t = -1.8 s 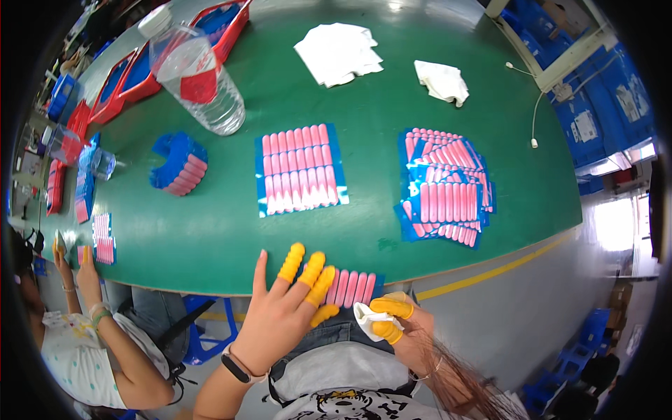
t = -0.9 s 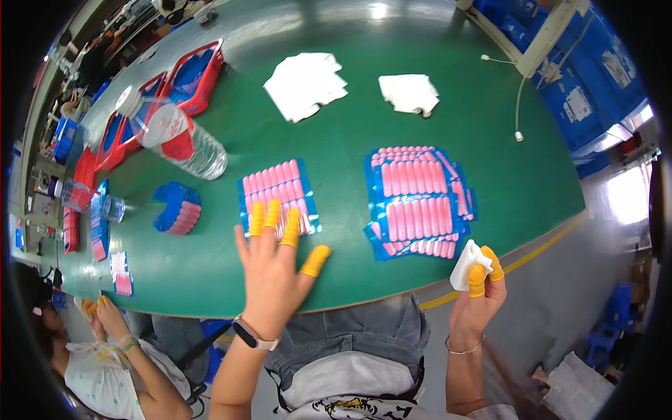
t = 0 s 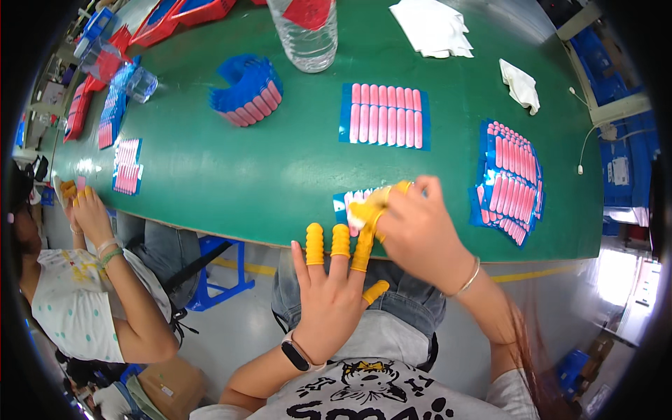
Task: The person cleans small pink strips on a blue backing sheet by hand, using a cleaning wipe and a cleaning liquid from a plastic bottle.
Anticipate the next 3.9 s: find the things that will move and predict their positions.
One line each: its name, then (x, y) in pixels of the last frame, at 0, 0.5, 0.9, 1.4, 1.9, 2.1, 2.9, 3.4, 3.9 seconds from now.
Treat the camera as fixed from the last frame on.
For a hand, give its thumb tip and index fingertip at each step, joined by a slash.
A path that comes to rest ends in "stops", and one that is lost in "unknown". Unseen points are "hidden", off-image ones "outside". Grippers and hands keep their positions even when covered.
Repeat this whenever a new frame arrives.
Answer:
folded white cleaning wipe: (358, 215) (376, 209) (397, 222) (405, 221) (411, 213) (422, 189) (388, 253) (479, 341) (520, 277)
blue sheet of pink strips: (376, 210) (384, 215) (387, 213) (388, 215) (387, 214) (391, 213) (382, 249) (431, 270) (510, 222)
left hand: (380, 285)/(363, 236) (377, 286)/(367, 241) (378, 279)/(370, 236) (371, 282)/(369, 238) (372, 281)/(371, 238) (374, 282)/(373, 238) (355, 275)/(361, 234) (425, 306)/(437, 252) (480, 258)/(505, 225)
right hand: (385, 222)/(369, 212) (394, 215)/(387, 208) (413, 232)/(399, 220) (419, 233)/(417, 225) (431, 216)/(431, 209) (429, 206)/(431, 195) (398, 279)/(392, 265) (494, 334)/(477, 325) (536, 284)/(532, 255)

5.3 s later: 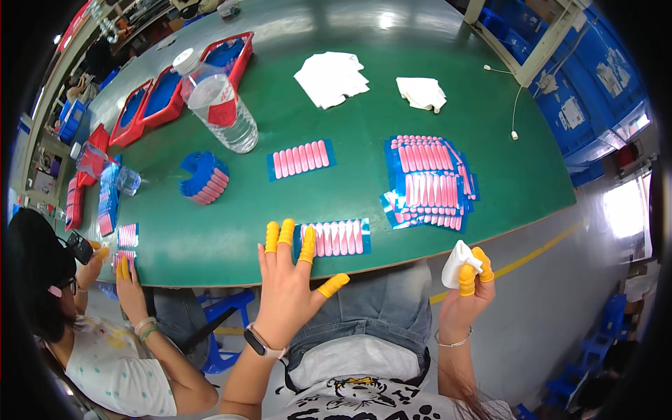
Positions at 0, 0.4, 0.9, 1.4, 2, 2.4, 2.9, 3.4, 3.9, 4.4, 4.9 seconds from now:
folded white cleaning wipe: (459, 265) (370, 249) (362, 231) (329, 247) (319, 259) (354, 230) (366, 234) (333, 237) (328, 245) (401, 258) (358, 296)
blue sheet of pink strips: (332, 238) (337, 250) (344, 253) (339, 257) (339, 251) (340, 252) (338, 251) (334, 251) (336, 252) (337, 245) (344, 270)
left hand: (338, 276)/(309, 238) (348, 298)/(317, 262) (366, 314)/(361, 277) (361, 314)/(357, 279) (365, 312)/(357, 279) (364, 309)/(361, 273) (358, 306)/(357, 272) (359, 308)/(355, 276) (359, 307)/(354, 281) (351, 290)/(322, 236) (326, 296)/(322, 258)
right hand: (465, 271)/(475, 250) (372, 260)/(377, 240) (364, 239)/(361, 223) (347, 261)/(337, 250) (339, 269)/(330, 262) (371, 247)/(365, 240) (382, 250)/(377, 241) (349, 257)/(338, 246) (348, 256)/(334, 243) (394, 274)/(401, 254) (360, 313)/(359, 289)

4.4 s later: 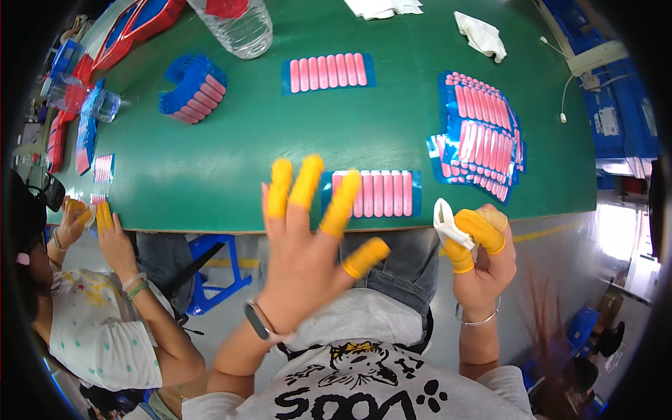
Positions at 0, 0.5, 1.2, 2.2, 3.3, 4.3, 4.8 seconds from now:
folded white cleaning wipe: (449, 225) (384, 260) (371, 212) (521, 267) (394, 176) (338, 165) (387, 196)
blue sheet of pink strips: (372, 193) (368, 223) (373, 213) (473, 194) hidden hidden hidden
blue sheet of pink strips: (328, 72) (328, 72) (328, 72) (328, 72) (364, 167) (356, 160) (370, 168)
left hand: (374, 250)/(352, 177) (339, 251)/(343, 204) (349, 251)/(345, 210) (435, 232)/(458, 183) (384, 237)/(360, 194) (387, 235)/(363, 200) (389, 237)/(367, 202)
right hand: (435, 242)/(452, 220) (380, 280)/(388, 252) (381, 230)/(382, 214) (538, 297)/(549, 249) (399, 188)/(400, 176) (363, 176)/(353, 168) (406, 212)/(403, 202)

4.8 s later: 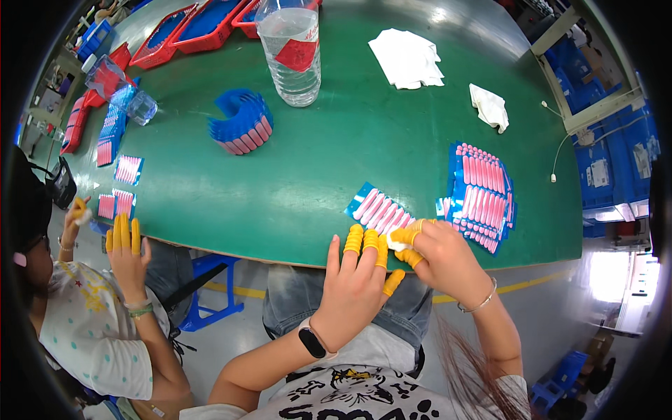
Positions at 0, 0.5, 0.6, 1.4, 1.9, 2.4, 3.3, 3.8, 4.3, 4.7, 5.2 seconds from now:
folded white cleaning wipe: (397, 241) (391, 203) (383, 168) (386, 177) stops
blue sheet of pink strips: (385, 217) (379, 213) (381, 217) (382, 258) (453, 239) hidden hidden hidden hidden hidden hidden
stack of blue sheets with pink strips: (480, 197) (480, 197) (480, 197) (480, 197) (480, 197) (471, 196) (464, 190) (470, 194) (465, 207) (473, 214) (472, 215)
left hand: (394, 276)/(379, 246) (392, 269)/(375, 234) (392, 272)/(375, 239) (360, 278)/(371, 246) (439, 239)/(444, 211) (486, 184)/(473, 133) (492, 200)/(460, 163) (465, 204)/(454, 166) (457, 212)/(447, 167) (475, 235)/(462, 199) (476, 229)/(456, 188)
right hand: (410, 256)/(409, 248) (403, 212)/(395, 196) (395, 182)/(389, 164) (382, 277)/(381, 242) (464, 233)/(489, 197) (473, 278)/(503, 234) (470, 216)/(502, 192) (476, 219)/(516, 198) (504, 215)/(519, 208) (517, 225)/(516, 209) (522, 226)/(521, 207)

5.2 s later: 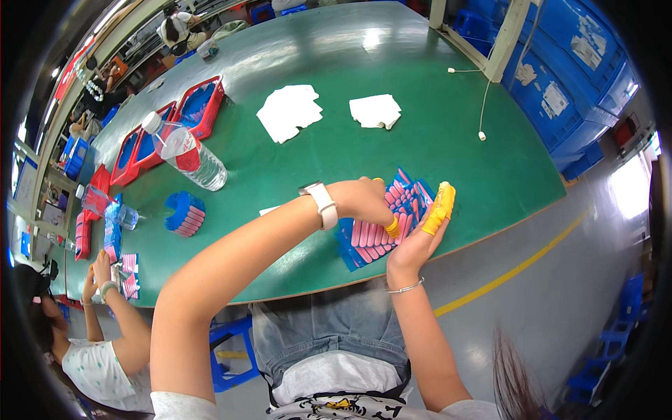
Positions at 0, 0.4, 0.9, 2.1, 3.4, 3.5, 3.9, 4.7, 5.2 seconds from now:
stack of blue sheets with pink strips: (386, 220) (395, 221) (389, 221) (394, 244) (398, 258) (395, 259) (397, 267) (399, 262) (394, 275)
curled blue sheet of pink strips: hidden hidden hidden hidden (374, 209) (359, 201) (344, 222) (369, 233) (353, 229)
left hand: (393, 232)/(368, 202) (402, 233)/(383, 211) (376, 255)/(372, 222) (378, 287)/(374, 228) (370, 294)/(374, 255) (371, 295)/(378, 259) (368, 299)/(374, 269) (370, 292)/(371, 266) (374, 303)/(373, 274)
right hand: (442, 208)/(445, 187) (446, 213)/(450, 193) (393, 215)/(436, 170) (397, 231)/(416, 170) (401, 217)/(372, 179) (391, 190)/(379, 137) (393, 234)/(347, 213) (392, 232)/(367, 200) (373, 245)/(358, 219)

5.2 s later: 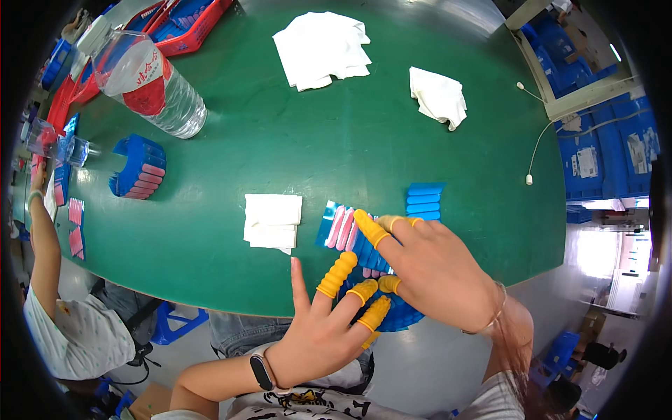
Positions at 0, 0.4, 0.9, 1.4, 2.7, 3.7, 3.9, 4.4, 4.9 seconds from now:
stack of blue sheets with pink strips: (391, 298) (387, 296) (393, 288) (374, 259) (322, 259) (288, 259) (336, 258) (351, 267) (349, 261)
curled blue sheet of pink strips: (370, 248) (385, 241) (393, 211) (484, 238) (369, 301) (378, 344) (301, 375) hidden hidden
left hand: (368, 335)/(378, 308) (373, 325)/(378, 305) (369, 325)/(380, 301) (372, 296)/(366, 266) (330, 279)/(319, 248) (274, 294)/(262, 230) (334, 298)/(331, 264) (340, 297)/(352, 267) (337, 301)/(343, 254)
right hand: (388, 275)/(380, 238) (409, 264)/(380, 225) (423, 227)/(408, 199) (507, 249)/(509, 219) (386, 327)/(370, 312) (408, 344)/(393, 332) (351, 383)/(318, 380) (376, 307)/(369, 282) (377, 293)/(366, 257)

